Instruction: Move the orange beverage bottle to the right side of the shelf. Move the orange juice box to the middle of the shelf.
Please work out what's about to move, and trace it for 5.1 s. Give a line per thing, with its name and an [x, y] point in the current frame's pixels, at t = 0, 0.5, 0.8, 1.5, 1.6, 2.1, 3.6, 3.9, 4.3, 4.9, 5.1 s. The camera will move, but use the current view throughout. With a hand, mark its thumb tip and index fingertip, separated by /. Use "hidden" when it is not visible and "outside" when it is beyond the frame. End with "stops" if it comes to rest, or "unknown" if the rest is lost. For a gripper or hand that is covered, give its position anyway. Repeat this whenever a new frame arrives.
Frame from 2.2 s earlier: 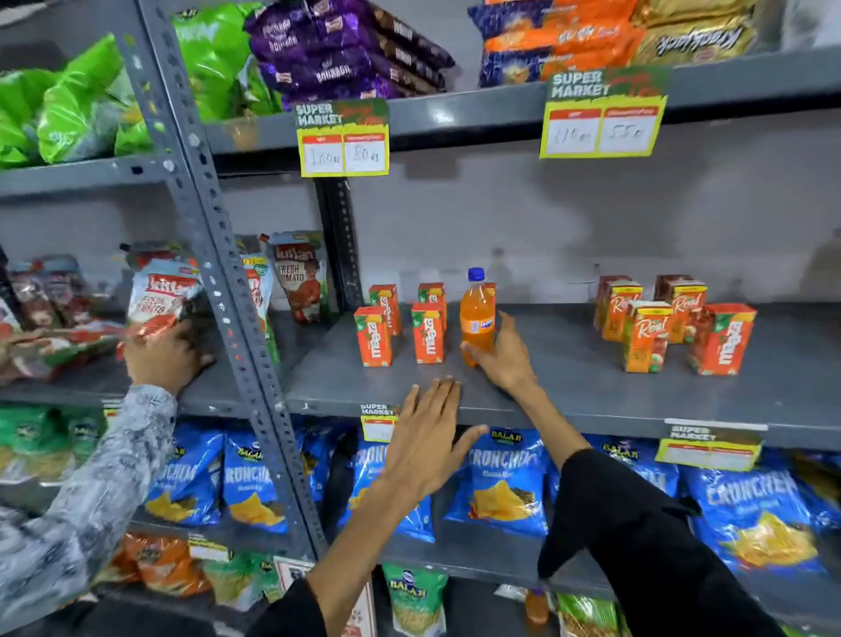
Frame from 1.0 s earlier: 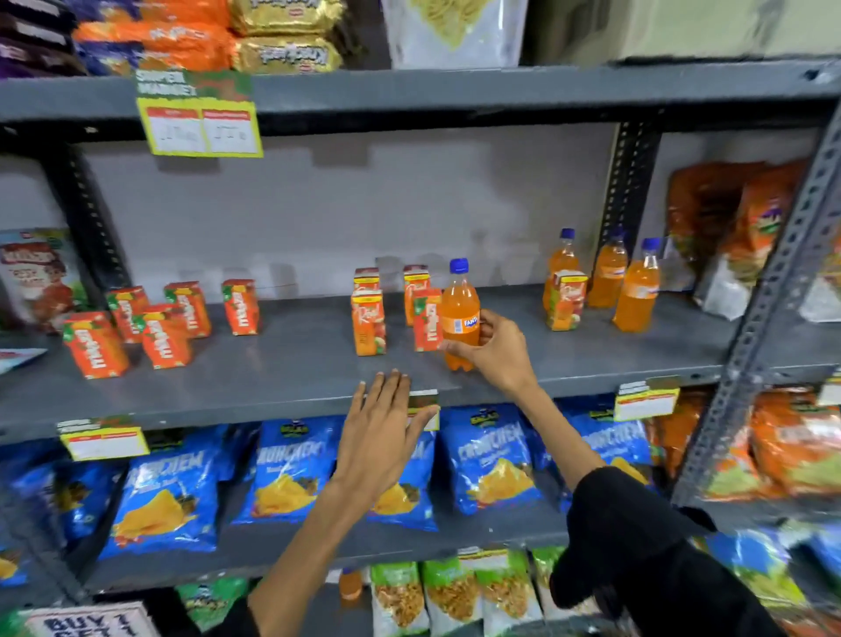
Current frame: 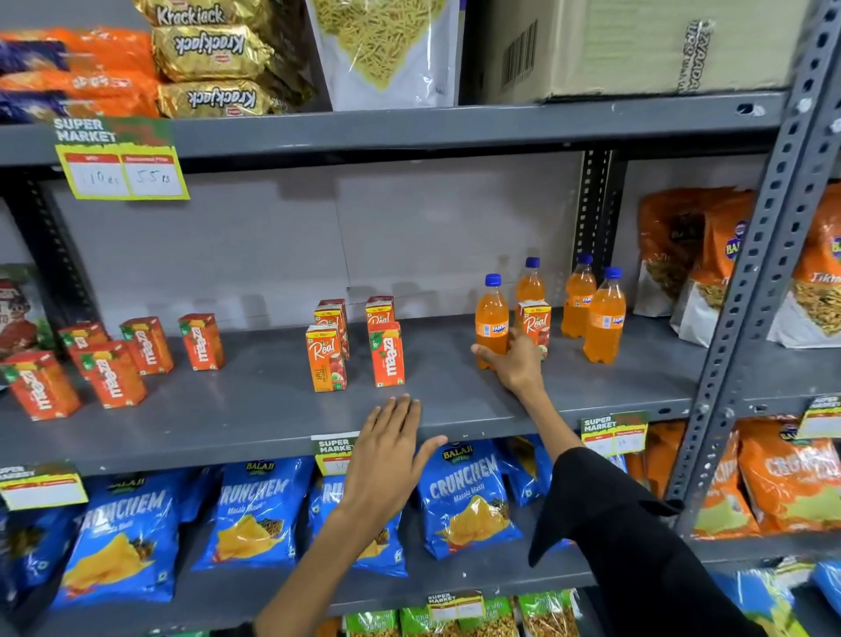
orange Maaza juice box: [386, 355] [386, 355] [387, 348] [299, 374] [250, 373] [179, 367] stops
orange Real juice box: [534, 328] [534, 328] [534, 328] [534, 328] [534, 328] hidden [533, 327] [535, 325] [501, 334] [377, 347] [379, 350]
left hand: [442, 435]/[413, 400] [363, 441]/[339, 422] [298, 444]/[284, 416] [212, 455]/[200, 429] [182, 456]/[173, 431] [133, 456]/[139, 437] [329, 438]/[314, 424] [329, 437]/[315, 422] [325, 437]/[310, 423] [296, 434]/[280, 422] [295, 435]/[281, 422]
right hand: [473, 351]/[492, 341] [414, 373]/[445, 347] [358, 368]/[387, 354] [257, 393]/[284, 382] [213, 392]/[248, 381] [145, 386]/[188, 367] [509, 360]/[557, 338] [518, 347]/[537, 342] [466, 356]/[496, 345] [352, 373]/[385, 358] [355, 374]/[390, 357]

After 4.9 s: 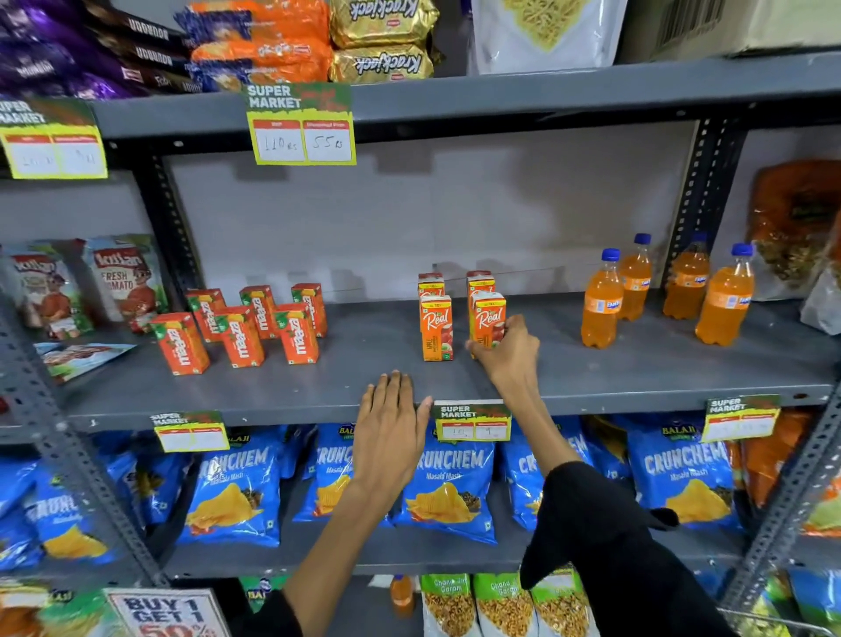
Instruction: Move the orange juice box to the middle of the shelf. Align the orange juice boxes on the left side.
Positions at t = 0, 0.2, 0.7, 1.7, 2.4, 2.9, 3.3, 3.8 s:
left hand: [423, 398]/[399, 388] [422, 399]/[399, 387] [425, 398]/[402, 382] [253, 358]/[216, 349] [248, 353]/[217, 350] [254, 355]/[221, 350] [319, 372]/[291, 350] [465, 350]/[426, 336]
right hand: [467, 344]/[498, 331] [468, 346]/[501, 331] [475, 343]/[516, 324] [273, 357]/[321, 339] [271, 358]/[307, 341] [272, 360]/[310, 340] [379, 346]/[389, 339] [479, 346]/[525, 330]

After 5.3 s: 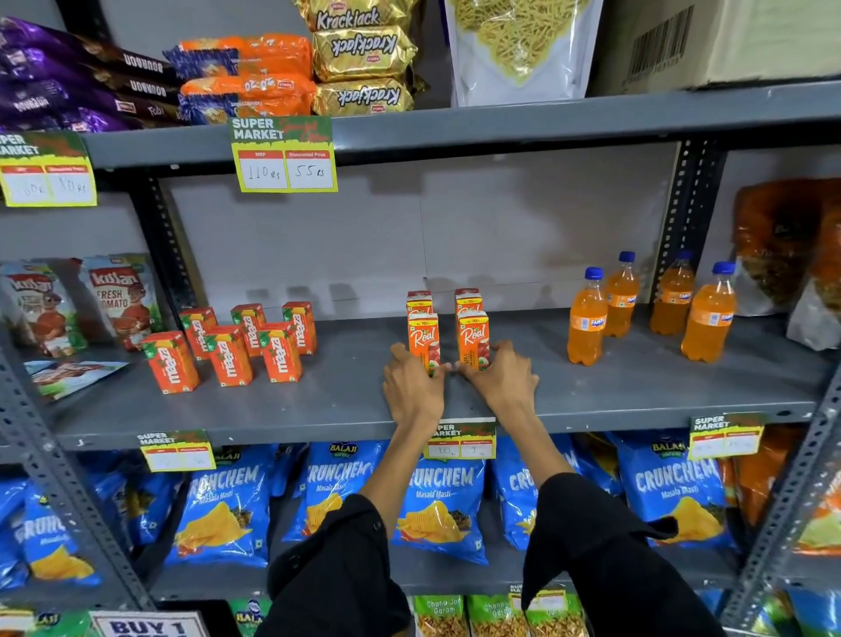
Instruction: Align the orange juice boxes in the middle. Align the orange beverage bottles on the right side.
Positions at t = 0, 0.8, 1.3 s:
orange soda bottle with blue cap: [587, 318] [585, 315] [630, 315]
left hand: [448, 365]/[408, 354] [604, 349]/[548, 327] [653, 347]/[620, 335]
right hand: [456, 362]/[492, 353] [680, 346]/[736, 332] [697, 347]/[719, 331]

